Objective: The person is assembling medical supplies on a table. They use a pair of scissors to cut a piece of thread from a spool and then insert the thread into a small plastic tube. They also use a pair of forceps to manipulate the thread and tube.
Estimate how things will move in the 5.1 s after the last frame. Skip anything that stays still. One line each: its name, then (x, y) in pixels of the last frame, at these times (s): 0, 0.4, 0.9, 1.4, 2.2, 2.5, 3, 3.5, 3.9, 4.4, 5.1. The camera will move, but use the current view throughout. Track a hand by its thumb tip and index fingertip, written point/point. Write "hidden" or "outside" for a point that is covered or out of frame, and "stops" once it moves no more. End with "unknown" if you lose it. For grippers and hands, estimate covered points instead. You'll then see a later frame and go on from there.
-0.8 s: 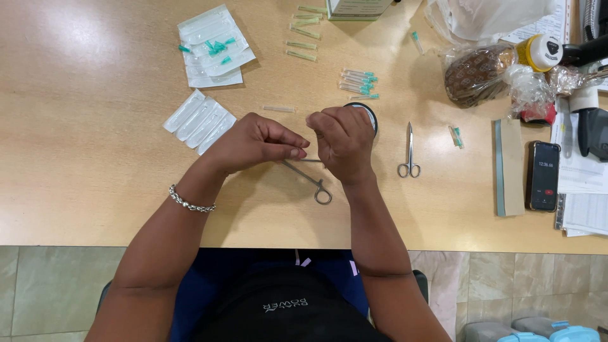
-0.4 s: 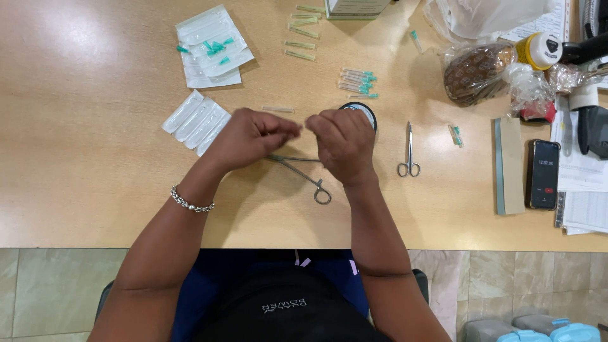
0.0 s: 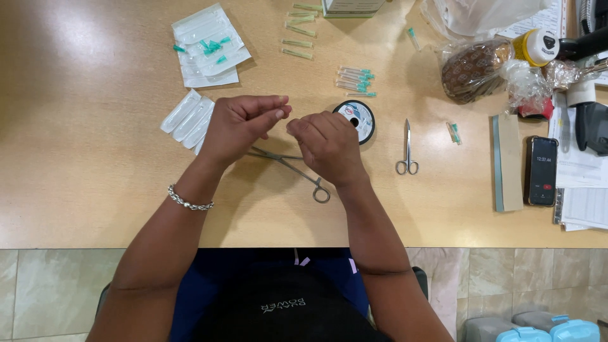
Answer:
thin yellowish thread piece: (288, 114) (303, 123) (296, 118) (287, 112) (299, 115) (294, 129) (294, 142) (289, 134) (294, 125) (294, 123) (291, 120)
left hand: (282, 115)/(285, 99) (291, 140)/(301, 126) (286, 125)/(295, 113) (282, 113)/(283, 99) (289, 131)/(294, 121) (290, 136)/(292, 125) (289, 144)/(285, 116) (287, 140)/(286, 111) (287, 134)/(285, 108) (283, 128)/(280, 107) (281, 125)/(272, 102)
right hand: (291, 127)/(293, 127) (305, 114)/(304, 113) (299, 120)/(301, 115) (287, 127)/(291, 124) (310, 113)/(310, 106) (296, 129)/(294, 103) (297, 143)/(290, 111) (290, 129)/(290, 128) (299, 119)/(300, 122) (304, 115)/(302, 119) (280, 147)/(301, 99)

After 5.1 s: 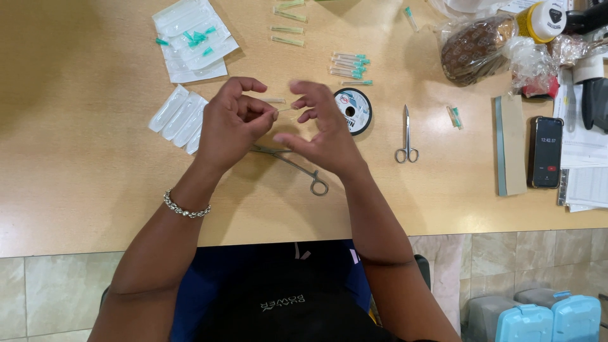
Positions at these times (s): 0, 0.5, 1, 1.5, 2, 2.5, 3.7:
clear plastic tube: (271, 100) (271, 100) (271, 100) (276, 101) (285, 108) stops
thin yellowish thread piece: (284, 110) (279, 118) (281, 120) (301, 104) (298, 110) stops
left hand: (273, 116)/(263, 92) (274, 124)/(268, 101) (276, 123)/(269, 104) (272, 98)/(271, 98) (281, 107)/(290, 107) (285, 110)/(289, 107) (279, 113)/(290, 108)
right hand: (274, 139)/(293, 88) (279, 126)/(273, 111) (283, 120)/(281, 117) (306, 105)/(307, 105) (304, 108)/(306, 110) (300, 107)/(300, 108) (298, 114)/(300, 93)

